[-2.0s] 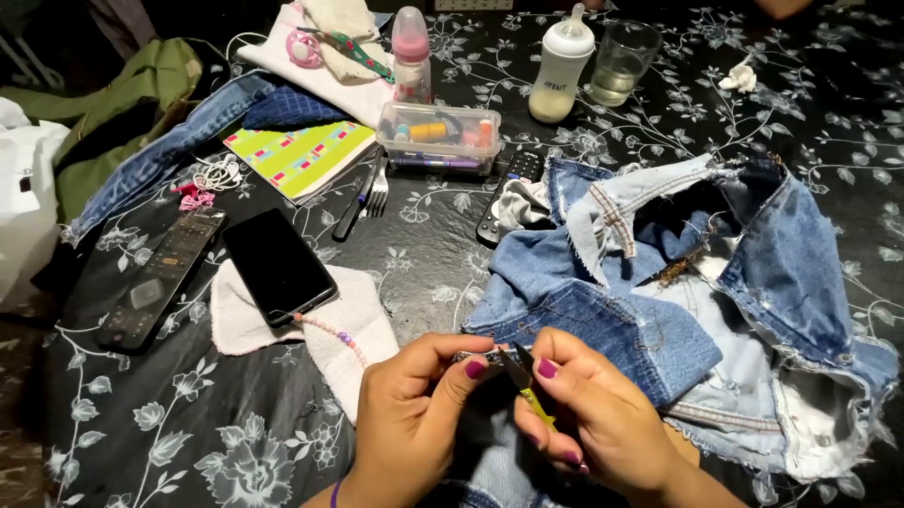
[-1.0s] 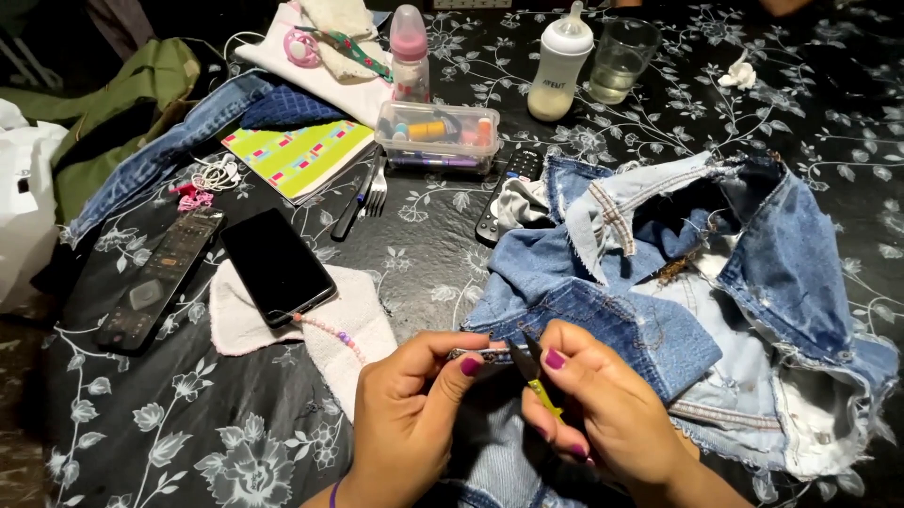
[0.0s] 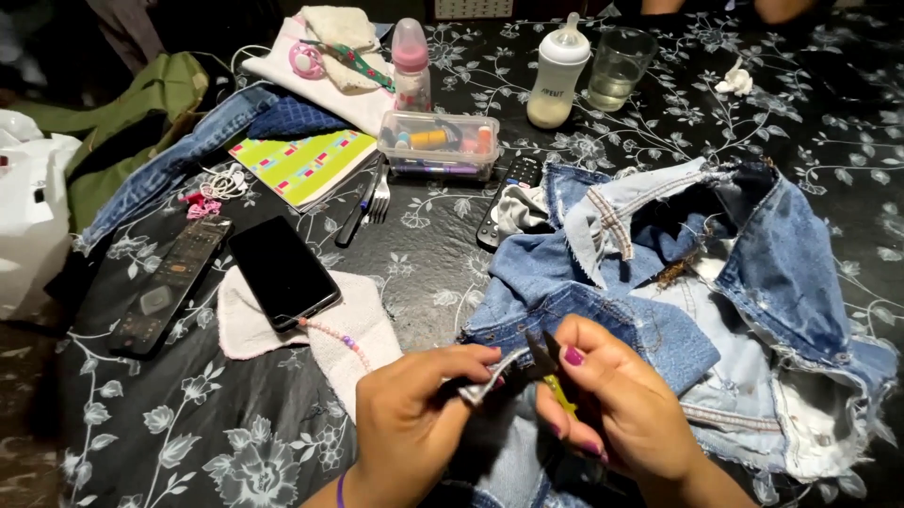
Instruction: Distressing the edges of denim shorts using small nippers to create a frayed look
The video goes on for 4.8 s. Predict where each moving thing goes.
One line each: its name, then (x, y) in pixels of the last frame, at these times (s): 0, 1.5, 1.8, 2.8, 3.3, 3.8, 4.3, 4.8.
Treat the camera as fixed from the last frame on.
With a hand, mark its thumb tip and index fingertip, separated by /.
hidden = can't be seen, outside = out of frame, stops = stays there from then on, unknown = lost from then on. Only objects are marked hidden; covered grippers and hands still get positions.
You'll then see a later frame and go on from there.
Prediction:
yellow-handled thread nippers: (552, 380) (547, 413) (546, 412) (572, 399) (591, 370) (565, 414) (582, 390) (570, 373)
left hand: (463, 392)/(486, 380) (499, 422)/(495, 417) (504, 421)/(497, 418) (525, 427)/(518, 423) (521, 433)/(507, 430) (501, 420)/(503, 414) (496, 409)/(492, 418) (505, 418)/(494, 420)
right hand: (565, 348)/(562, 366) (539, 381)/(553, 410) (541, 377)/(551, 410) (545, 387)/(530, 387) (545, 367)/(529, 353) (533, 404)/(516, 388) (565, 365)/(553, 351) (542, 368)/(521, 351)

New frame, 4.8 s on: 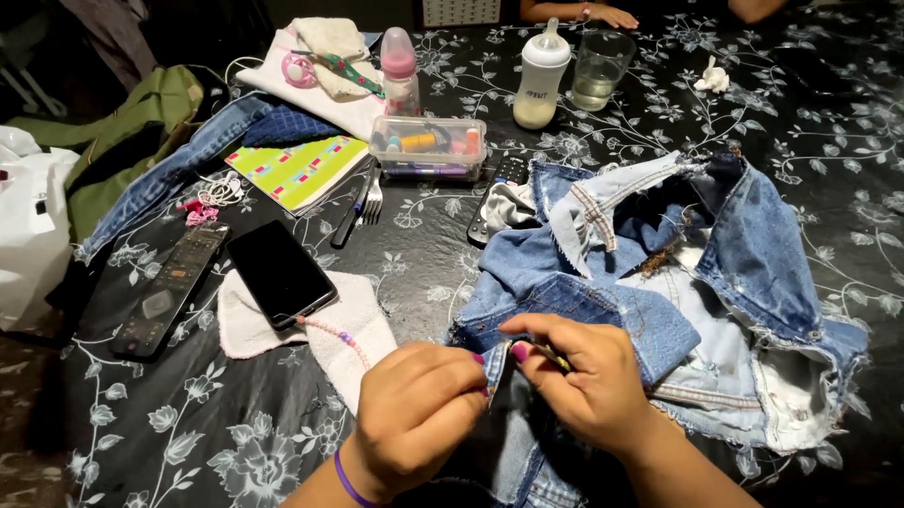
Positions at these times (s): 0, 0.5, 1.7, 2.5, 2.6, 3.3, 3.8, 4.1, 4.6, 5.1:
yellow-handled thread nippers: (551, 356) (558, 350) (677, 244) (734, 212) (731, 199) hidden hidden hidden hidden hidden
frayed blue denim shorts: (643, 315) (642, 314) (597, 322) (622, 320) stops
left hand: (487, 395)/(478, 399) (488, 396)/(475, 405) (397, 277)/(381, 277) (447, 295)/(426, 246) (524, 333)/(512, 252) (508, 213)/(528, 233) (532, 229)/(544, 239) (549, 234)/(552, 261) (536, 232)/(544, 258) (531, 239)/(542, 261)
right hand: (525, 352)/(505, 337) (530, 339)/(516, 343) (640, 237)/(646, 246) (687, 218)/(673, 228) (662, 199)/(642, 218) (602, 244)/(590, 238) (555, 291)/(535, 280) (538, 312)/(532, 306) (530, 281)/(527, 279) (493, 300)/(518, 308)

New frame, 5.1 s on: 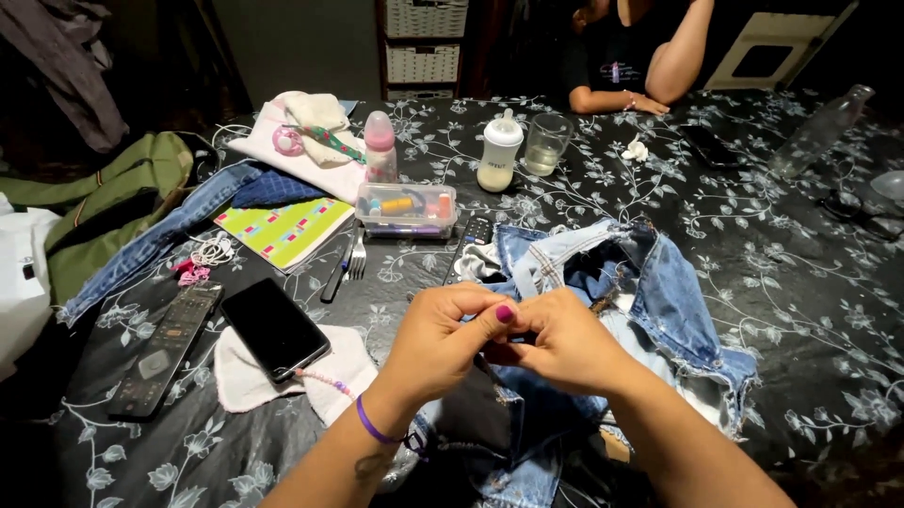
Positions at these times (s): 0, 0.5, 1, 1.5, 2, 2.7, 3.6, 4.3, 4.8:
yellow-handled thread nippers: hidden hidden hidden (538, 353) (589, 331) (532, 294) (504, 332) (508, 328) (506, 322)
frayed blue denim shorts: (582, 356) (582, 356) (582, 356) (578, 350) (587, 370) (587, 338) (600, 331) stops
left hand: (511, 309)/(519, 323) (510, 310)/(517, 329) (532, 334)/(526, 357) (453, 354)/(462, 350) (502, 327)/(501, 356) (461, 313)/(465, 259) (470, 317)/(481, 287) (474, 322)/(486, 296) (470, 323)/(479, 307)
right hand: (483, 353)/(502, 357) (494, 368)/(485, 364) (492, 366)/(525, 376) (540, 370)/(528, 358) (570, 318)/(570, 310) (514, 305)/(487, 343) (493, 347)/(497, 386) (496, 342)/(495, 380) (496, 330)/(499, 372)

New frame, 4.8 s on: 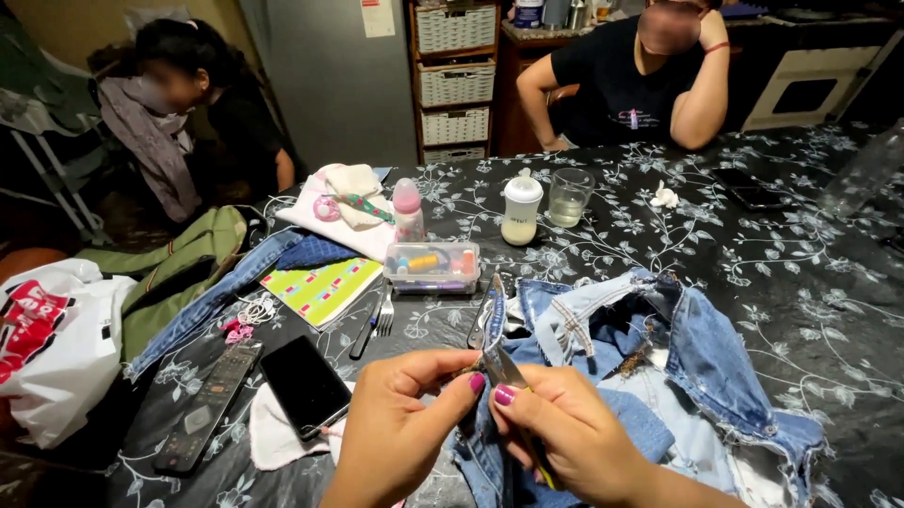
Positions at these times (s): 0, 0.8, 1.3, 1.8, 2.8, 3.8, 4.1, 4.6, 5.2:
yellow-handled thread nippers: (510, 381) (540, 390) (532, 388) (532, 389) (515, 364) (513, 373) (512, 371) (554, 346) (526, 378)
frayed blue denim shorts: (629, 391) (635, 380) (633, 380) (635, 378) (638, 381) (638, 377) stops
left hand: (474, 381)/(485, 365) (486, 373)/(495, 354) (491, 377)/(497, 364) (492, 378)/(496, 363) (492, 373)/(500, 363) (492, 370)/(495, 359) (489, 372)/(494, 363) (510, 380)/(513, 365) (499, 380)/(504, 359)
right hand: (498, 389)/(504, 432) (510, 402)/(491, 422) (512, 400)/(495, 419) (512, 401)/(506, 422) (500, 371)/(483, 386) (500, 383)/(506, 414) (498, 383)/(524, 419) (541, 353)/(545, 394) (517, 389)/(530, 427)

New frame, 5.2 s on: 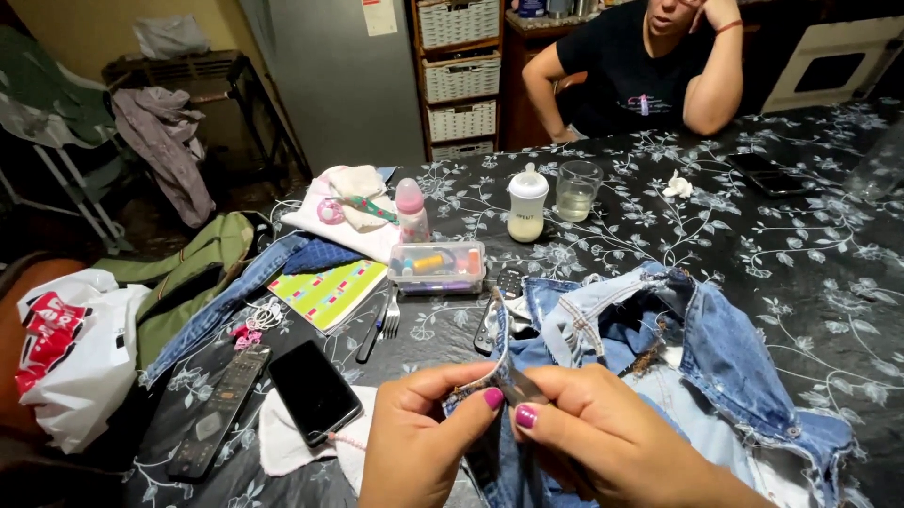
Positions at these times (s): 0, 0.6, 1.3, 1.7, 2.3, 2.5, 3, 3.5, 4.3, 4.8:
yellow-handled thread nippers: (524, 395) (525, 394) (520, 389) (511, 381) (503, 374) (502, 375) (503, 376) (595, 354) (577, 376) (566, 353)
left hand: (499, 394)/(504, 372) (497, 393)/(501, 368) (501, 396)/(500, 374) (486, 382)/(484, 363) (486, 383)/(490, 367) (483, 386)/(490, 368) (487, 389)/(497, 381) (486, 403)/(497, 384) (500, 404)/(501, 372) (517, 406)/(510, 387)
right hand: (514, 408)/(529, 447) (514, 407)/(534, 445) (513, 404)/(499, 432) (497, 391)/(492, 421) (505, 374)/(526, 436) (505, 377)/(528, 431) (510, 379)/(528, 434) (536, 363)/(575, 387) (522, 383)/(519, 388) (520, 380)/(526, 391)

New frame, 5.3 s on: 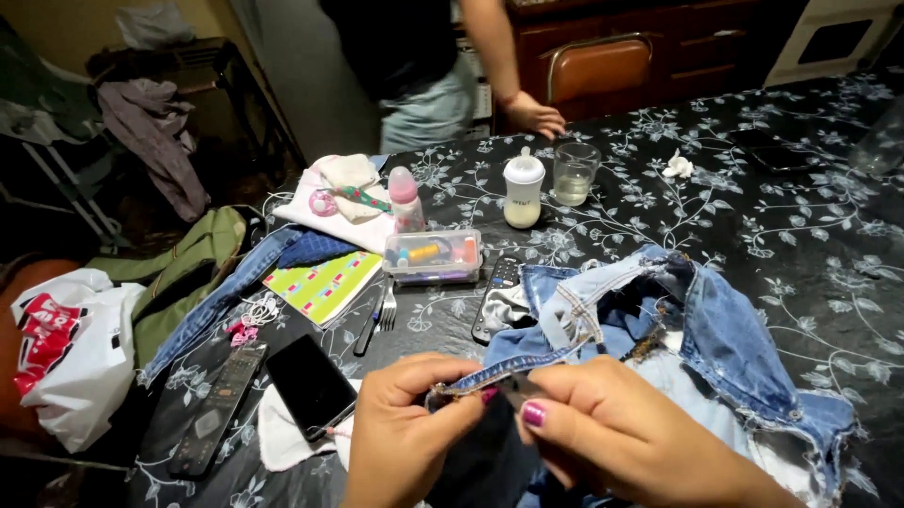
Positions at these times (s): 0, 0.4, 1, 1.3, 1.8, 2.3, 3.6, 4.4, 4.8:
yellow-handled thread nippers: (524, 394) (517, 396) (509, 390) (505, 389) (506, 392) (506, 389) (620, 372) (537, 387) (540, 390)
right hand: (524, 409)/(545, 460) (517, 409)/(529, 456) (505, 403)/(517, 446) (501, 406)/(507, 445) (500, 409)/(512, 451) (501, 403)/(508, 443) (619, 365)/(606, 312) (533, 361)/(545, 434) (540, 363)/(553, 441)

